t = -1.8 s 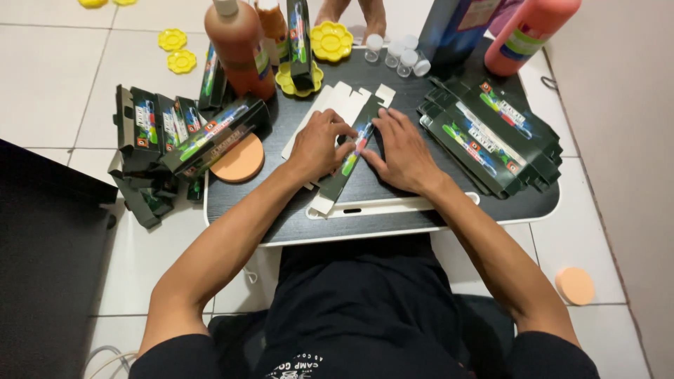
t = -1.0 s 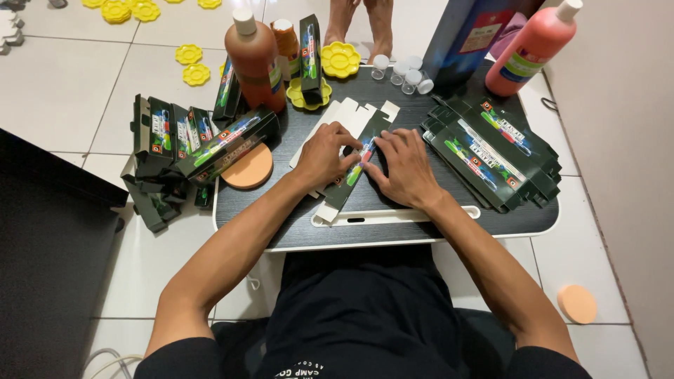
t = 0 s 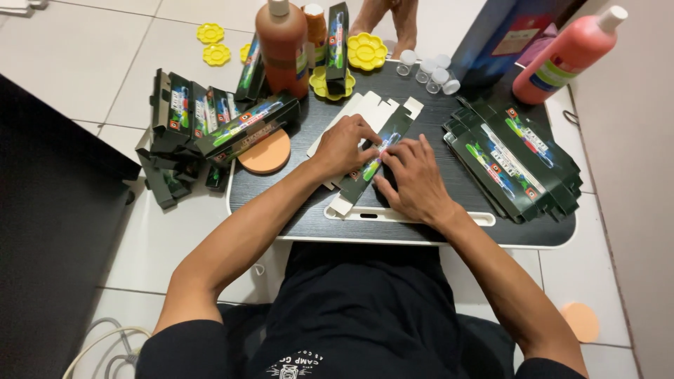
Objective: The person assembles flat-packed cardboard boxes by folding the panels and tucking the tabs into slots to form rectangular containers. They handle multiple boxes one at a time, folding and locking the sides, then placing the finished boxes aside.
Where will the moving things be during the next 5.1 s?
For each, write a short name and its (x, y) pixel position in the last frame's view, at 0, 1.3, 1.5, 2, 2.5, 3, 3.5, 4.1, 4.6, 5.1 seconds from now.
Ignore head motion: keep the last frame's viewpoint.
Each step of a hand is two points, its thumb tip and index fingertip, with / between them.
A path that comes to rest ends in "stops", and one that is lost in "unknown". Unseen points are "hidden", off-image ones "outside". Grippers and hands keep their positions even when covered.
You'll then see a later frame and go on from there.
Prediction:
left hand: (376, 153)/(378, 143) (376, 154)/(378, 142) (376, 154)/(377, 142) (375, 154)/(376, 144) (371, 142)/(372, 141) (375, 146)/(370, 122) (386, 158)/(386, 142) (386, 155)/(381, 155) (389, 150)/(380, 150) (382, 156)/(386, 138)
right hand: (374, 177)/(381, 158) (347, 217)/(356, 191) (347, 220)/(352, 194) (385, 158)/(396, 138) (367, 182)/(379, 163) (362, 182)/(365, 169) (400, 142)/(408, 138) (398, 144)/(407, 141) (398, 140)/(404, 139) (396, 138)/(404, 139)

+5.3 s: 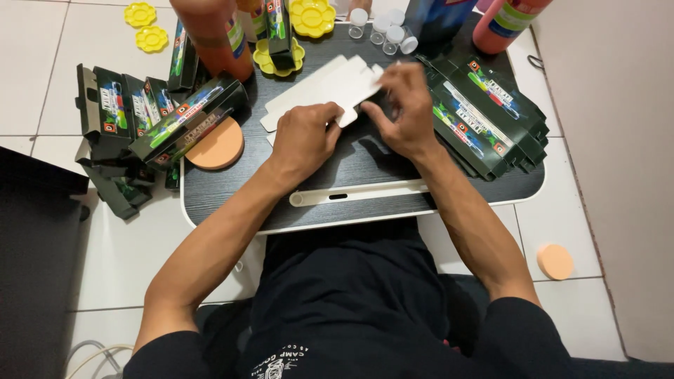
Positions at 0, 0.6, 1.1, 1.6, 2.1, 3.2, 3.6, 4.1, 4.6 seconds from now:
flat green and white cardboard box: (326, 107) (363, 104) (360, 107) (362, 106) (364, 112) (357, 118) (361, 119) stops
left hand: (338, 123)/(340, 117) (337, 94)/(325, 67) (322, 85)/(312, 77) (334, 71)/(331, 63) (360, 73)/(364, 59) (317, 67)/(318, 56) (320, 73)/(318, 66) (310, 63)/(305, 45) (320, 71)/(315, 81)
right hand: (363, 99)/(383, 81) (389, 100)/(415, 46) (378, 79)/(374, 72) (377, 86)/(374, 69) (384, 66)/(370, 51) (364, 85)/(369, 75) (366, 90)/(371, 80) (369, 96)/(371, 77) (370, 92)/(373, 71)

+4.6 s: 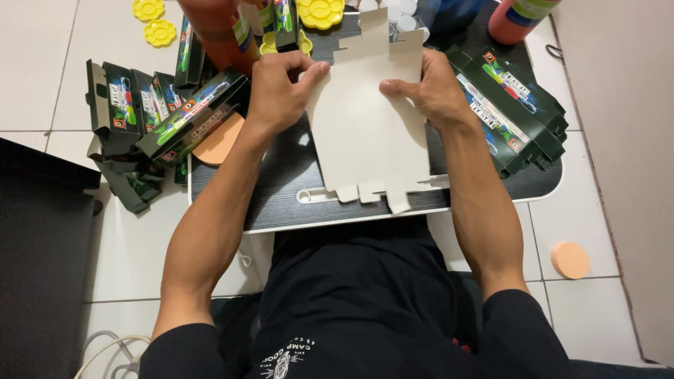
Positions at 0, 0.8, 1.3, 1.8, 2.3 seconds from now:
flat green and white cardboard box: (370, 119) (369, 121) (374, 130) (372, 145) (369, 148)
left hand: (329, 65)/(324, 75) (321, 60)/(321, 43) (348, 92)/(338, 72) (352, 112)/(333, 112) (346, 109)/(329, 125)
right hand: (380, 86)/(384, 64) (376, 90)/(378, 69) (374, 97)/(373, 74) (371, 108)/(371, 92) (367, 112)/(362, 97)

